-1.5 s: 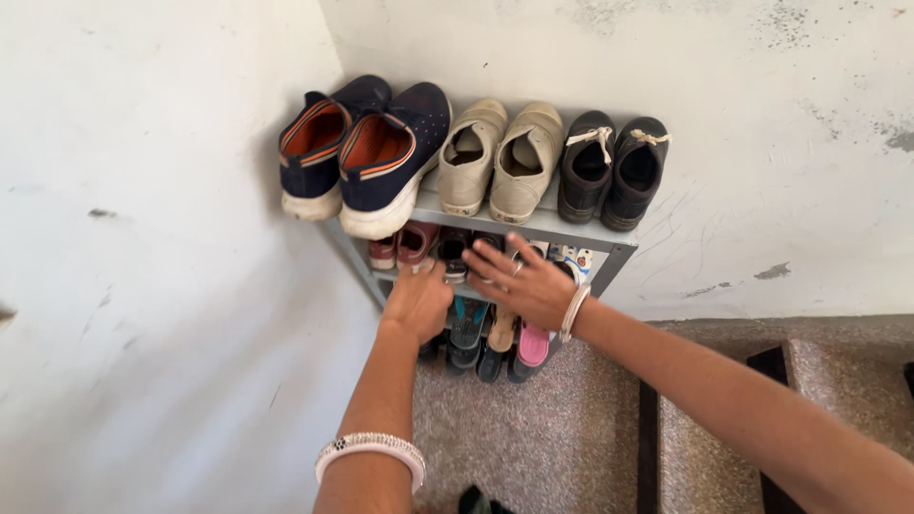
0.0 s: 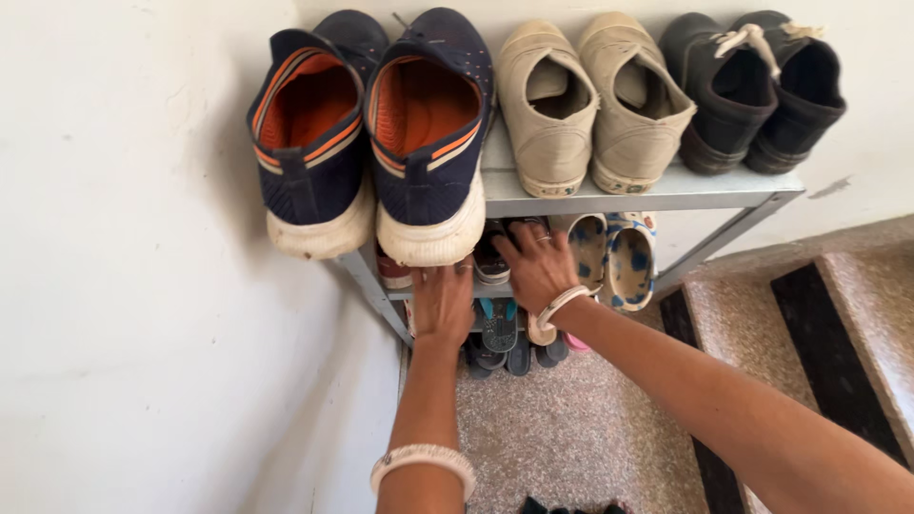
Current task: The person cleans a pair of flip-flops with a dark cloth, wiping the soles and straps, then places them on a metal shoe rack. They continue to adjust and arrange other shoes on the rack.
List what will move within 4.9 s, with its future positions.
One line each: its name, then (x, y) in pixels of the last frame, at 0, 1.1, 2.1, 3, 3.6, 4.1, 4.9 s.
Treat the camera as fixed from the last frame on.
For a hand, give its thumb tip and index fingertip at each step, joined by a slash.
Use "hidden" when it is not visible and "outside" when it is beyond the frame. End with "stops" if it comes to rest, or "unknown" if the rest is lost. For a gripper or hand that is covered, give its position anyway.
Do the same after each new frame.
cream clog with blue spots: (587, 250) (587, 250) (587, 250) (588, 265) stops
cream clog with blue spots: (630, 260) (630, 260) (630, 260) (632, 269) (630, 266) (635, 280) (632, 284)
small dark sneaker: (490, 254) (495, 224) (486, 228) (488, 252) stops
small dark sneaker: (530, 236) (534, 234) (529, 234) (539, 267) (539, 267) (539, 267) (527, 247)
left hand: (454, 302)/(462, 249) (499, 255)/(497, 259) (494, 261)/(492, 260) (580, 322)/(584, 301) (585, 320)/(584, 321) (530, 310)/(531, 271) (480, 287)/(481, 256)
right hand: (519, 274)/(497, 235) (542, 261)/(529, 244) (536, 275)/(522, 242) (634, 335)/(627, 312) (627, 329)/(624, 307) (588, 324)/(583, 281) (545, 284)/(531, 261)

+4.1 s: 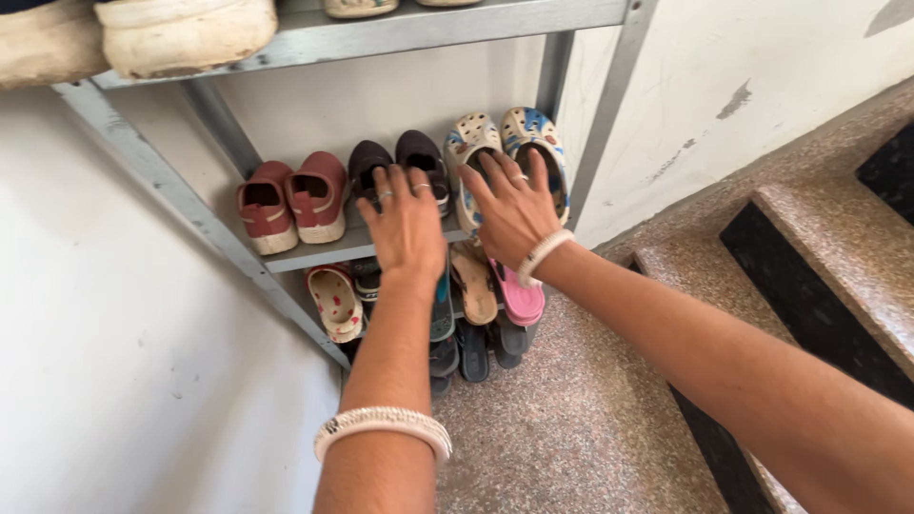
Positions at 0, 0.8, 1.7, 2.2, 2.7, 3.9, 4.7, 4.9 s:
cream clog with blue spots: (473, 157) (479, 154) (474, 142) (478, 152) (485, 155) (484, 181) (472, 158) (482, 157)
left hand: (423, 224)/(411, 173) (357, 212)/(351, 173) (510, 239)/(463, 166) (503, 221)/(469, 198) (495, 222)/(479, 207) (452, 279)/(467, 240) (480, 275)/(482, 255) (478, 289)/(485, 252)
right hand: (493, 219)/(469, 161) (435, 190)/(412, 167) (496, 189)/(498, 136) (518, 180)/(514, 139) (529, 184)/(527, 138) (564, 233)/(550, 222) (554, 259)/(537, 235) (525, 283)/(509, 272)

